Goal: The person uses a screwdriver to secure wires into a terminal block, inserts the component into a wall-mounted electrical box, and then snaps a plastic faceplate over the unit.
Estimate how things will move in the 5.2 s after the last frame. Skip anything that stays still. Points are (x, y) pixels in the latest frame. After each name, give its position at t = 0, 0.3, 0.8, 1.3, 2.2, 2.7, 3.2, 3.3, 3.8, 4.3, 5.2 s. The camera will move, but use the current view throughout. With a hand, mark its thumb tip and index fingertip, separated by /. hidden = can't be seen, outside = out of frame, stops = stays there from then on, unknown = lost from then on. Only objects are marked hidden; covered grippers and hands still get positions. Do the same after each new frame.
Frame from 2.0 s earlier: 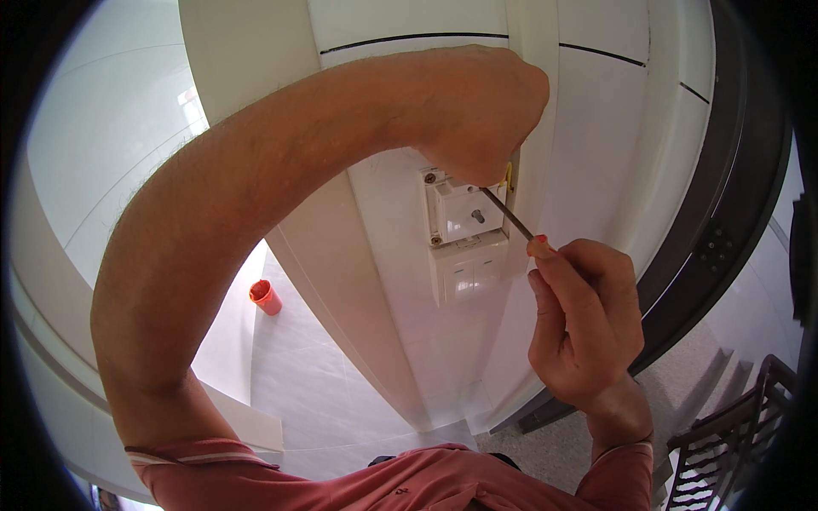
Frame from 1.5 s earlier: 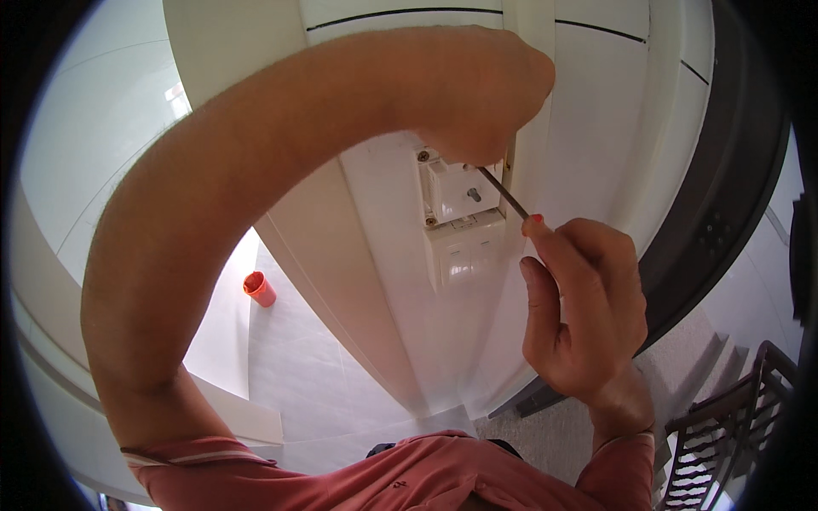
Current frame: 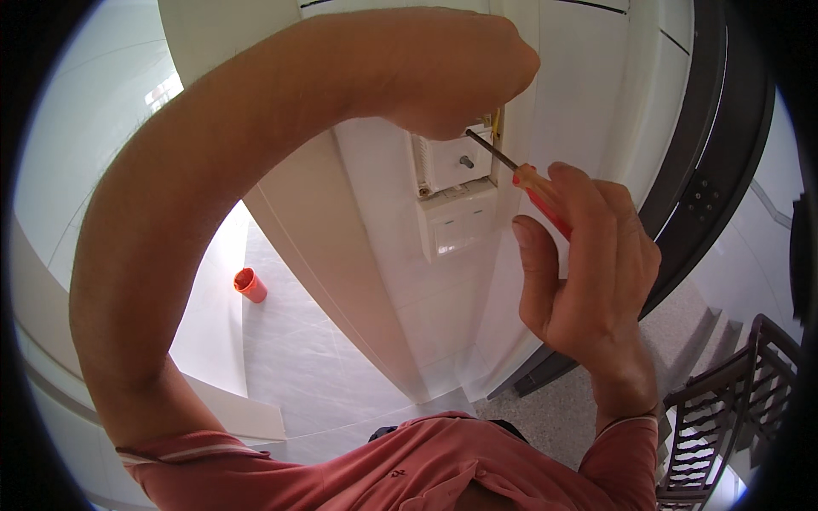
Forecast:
left hand: (432, 99)/(448, 109) (453, 106)/(466, 115) (447, 97)/(464, 108) (468, 100)/(457, 98) (481, 107)/(474, 106) (451, 106)/(437, 104) (447, 109)/(446, 111) (450, 111)/(447, 110) (452, 107)/(452, 106) (437, 105)/(448, 109) (448, 108)/(454, 110)
right hand: (542, 206)/(548, 176) (551, 202)/(554, 183) (545, 202)/(553, 175) (536, 214)/(545, 188) (533, 207)/(544, 184) (532, 215)/(541, 187) (536, 216)/(546, 186) (540, 214)/(547, 183) (544, 217)/(544, 186) (540, 218)/(557, 194) (534, 212)/(543, 180)

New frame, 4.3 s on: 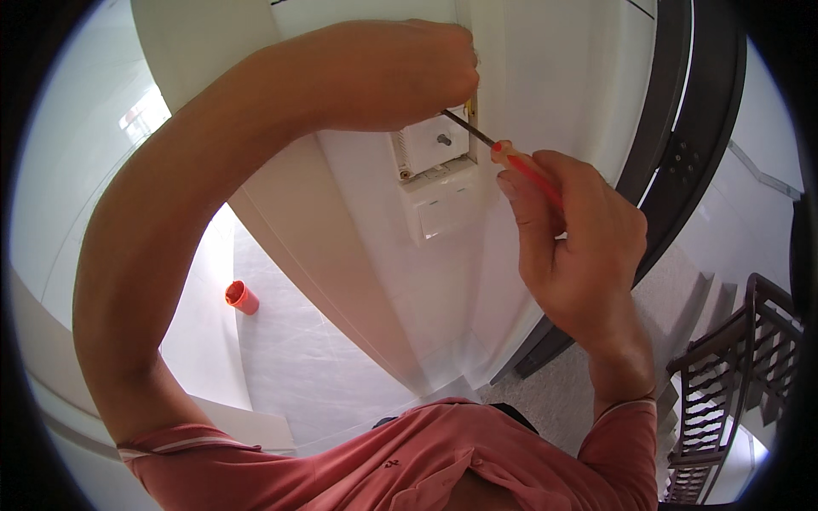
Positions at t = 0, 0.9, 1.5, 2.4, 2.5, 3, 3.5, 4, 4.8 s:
red-handled screwdriver: (502, 153) (490, 141) (493, 140) (496, 138) (496, 137) (495, 134) (491, 141) (497, 143) (499, 149)
left hand: (407, 91)/(418, 94) (418, 92)/(423, 94) (418, 95)/(427, 94) (424, 84)/(445, 85) (417, 88)/(434, 90) (422, 96)/(425, 88) (420, 100)/(428, 90) (420, 103)/(422, 92) (412, 98)/(429, 90)
right hand: (517, 186)/(531, 161) (511, 182)/(516, 148) (518, 168)/(527, 137) (514, 176)/(528, 149) (513, 175)/(529, 149) (522, 165)/(508, 134) (507, 166)/(506, 140) (520, 159)/(512, 148) (518, 194)/(502, 165)

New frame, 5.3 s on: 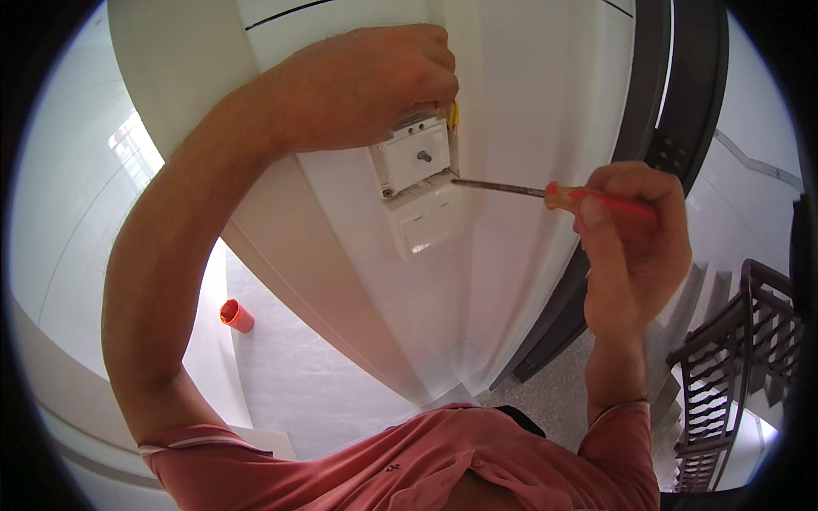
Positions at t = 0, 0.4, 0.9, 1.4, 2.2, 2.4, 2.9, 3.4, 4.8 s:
red-handled screwdriver: (559, 197) (504, 229) (500, 165) (478, 241) (481, 226) (481, 223) (506, 191) (495, 170) (466, 231)
yellow wire: (454, 116) (478, 121) (485, 115) (489, 127) (477, 111) (482, 112) (479, 112) (481, 111) (466, 105)
left hand: (424, 111)/(439, 102) (448, 128)/(458, 119) (452, 121)/(461, 118) (450, 122)/(456, 122) (454, 113)/(463, 113) (454, 112)/(456, 112) (453, 115)/(454, 112) (455, 113)/(463, 110) (431, 106)/(448, 110)
right hand: (581, 200)/(613, 178) (488, 182)/(483, 178) (463, 143)/(468, 145) (476, 144)/(479, 166) (473, 138)/(473, 144) (473, 133)/(478, 152) (478, 147)/(480, 146) (471, 129)/(478, 140) (468, 126)/(468, 147)

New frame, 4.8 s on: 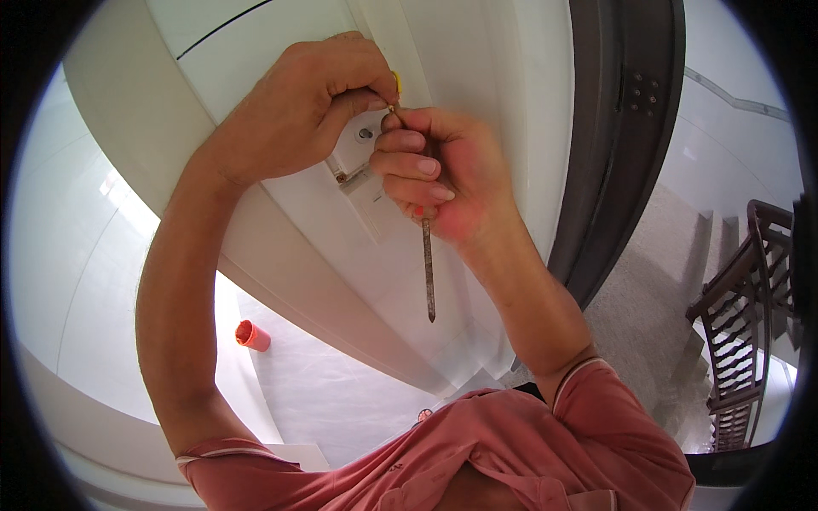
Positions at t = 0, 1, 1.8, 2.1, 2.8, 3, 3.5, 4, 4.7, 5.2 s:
red-handled screwdriver: (424, 212) (437, 146) (430, 125) (504, 148) (500, 102) (509, 106) hidden hidden hidden hidden
yellow wire: (397, 86) (394, 95) (369, 102) (369, 102) (369, 102) (404, 117) (407, 121) (427, 126) (391, 126) (391, 126)
left hand: (364, 95)/(379, 94) (360, 98)/(354, 88) (347, 92)/(351, 81) (343, 81)/(346, 65) (453, 147)/(433, 128) (449, 141)/(435, 130) (463, 167)/(450, 152) (456, 170)/(446, 155) (347, 157)/(318, 122) (364, 151)/(333, 99)
right hand: (405, 106)/(408, 127) (403, 109)/(400, 120) (402, 97)/(400, 87) (382, 58)/(380, 58) (417, 103)/(418, 112) (406, 106)/(416, 114) (411, 107)/(411, 102) (421, 104)/(409, 95) (398, 96)/(395, 98) (401, 96)/(389, 101)

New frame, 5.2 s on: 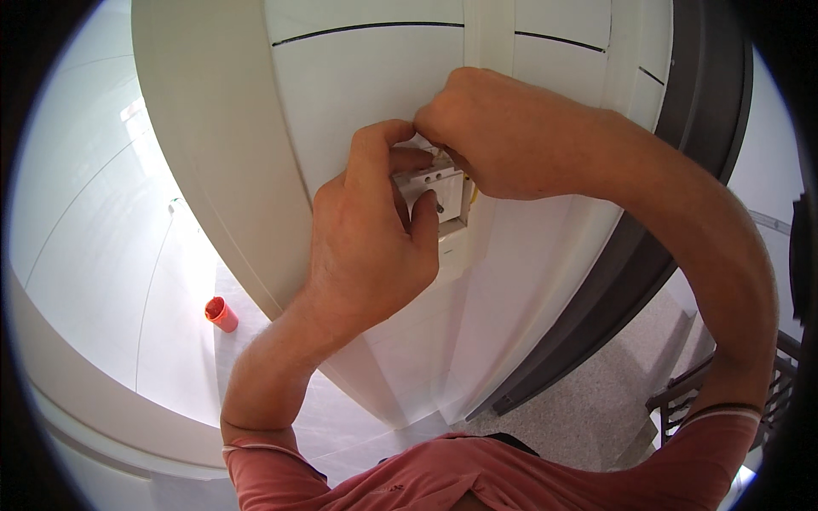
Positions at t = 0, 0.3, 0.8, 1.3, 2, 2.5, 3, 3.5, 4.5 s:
red-handled screwdriver: hidden hidden hidden hidden hidden (613, 112) (556, 326) (563, 270) (504, 251)
left hand: (420, 199)/(411, 134) (425, 197)/(413, 132) (411, 211)/(383, 143) (424, 229)/(403, 173) (413, 216)/(404, 165) (422, 143)/(444, 140) (406, 156)/(429, 152) (415, 153)/(433, 153) (418, 153)/(427, 155)
right hand: (474, 153)/(460, 153) (480, 154)/(463, 154) (475, 161)/(461, 160) (477, 161)/(470, 162) (469, 155)/(458, 156) (551, 119)/(549, 124) (587, 313)/(581, 296) (615, 302)/(639, 271) (526, 297)/(564, 291)

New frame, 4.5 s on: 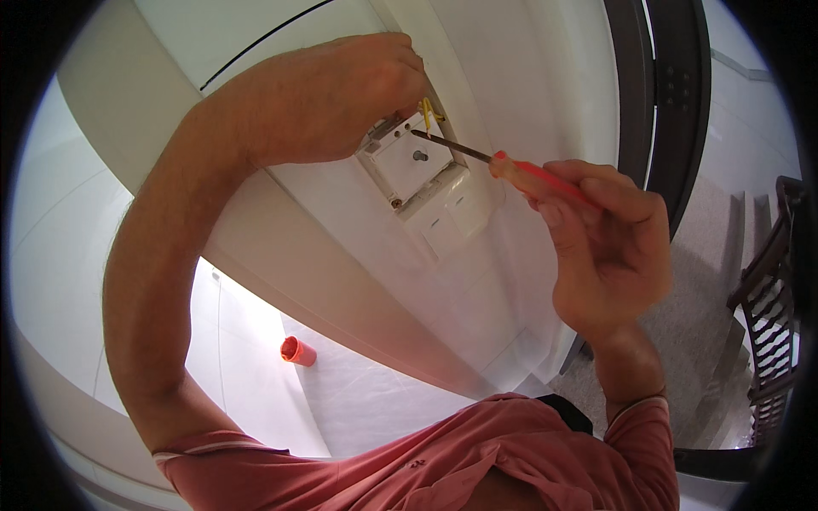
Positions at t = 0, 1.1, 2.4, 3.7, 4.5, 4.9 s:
red-handled screwdriver: (504, 166) (477, 147) (463, 144) (463, 138) (462, 134) (455, 132)
left hand: (385, 115)/(395, 114) (403, 93)/(412, 80) (406, 83)/(423, 76) (391, 92)/(416, 87) (376, 104)/(407, 94) (376, 101)/(404, 93)
right hand: (551, 208)/(587, 183) (526, 181)/(532, 166) (496, 195)/(481, 144) (497, 158)/(493, 109) (500, 130)/(485, 87) (489, 129)/(479, 85)

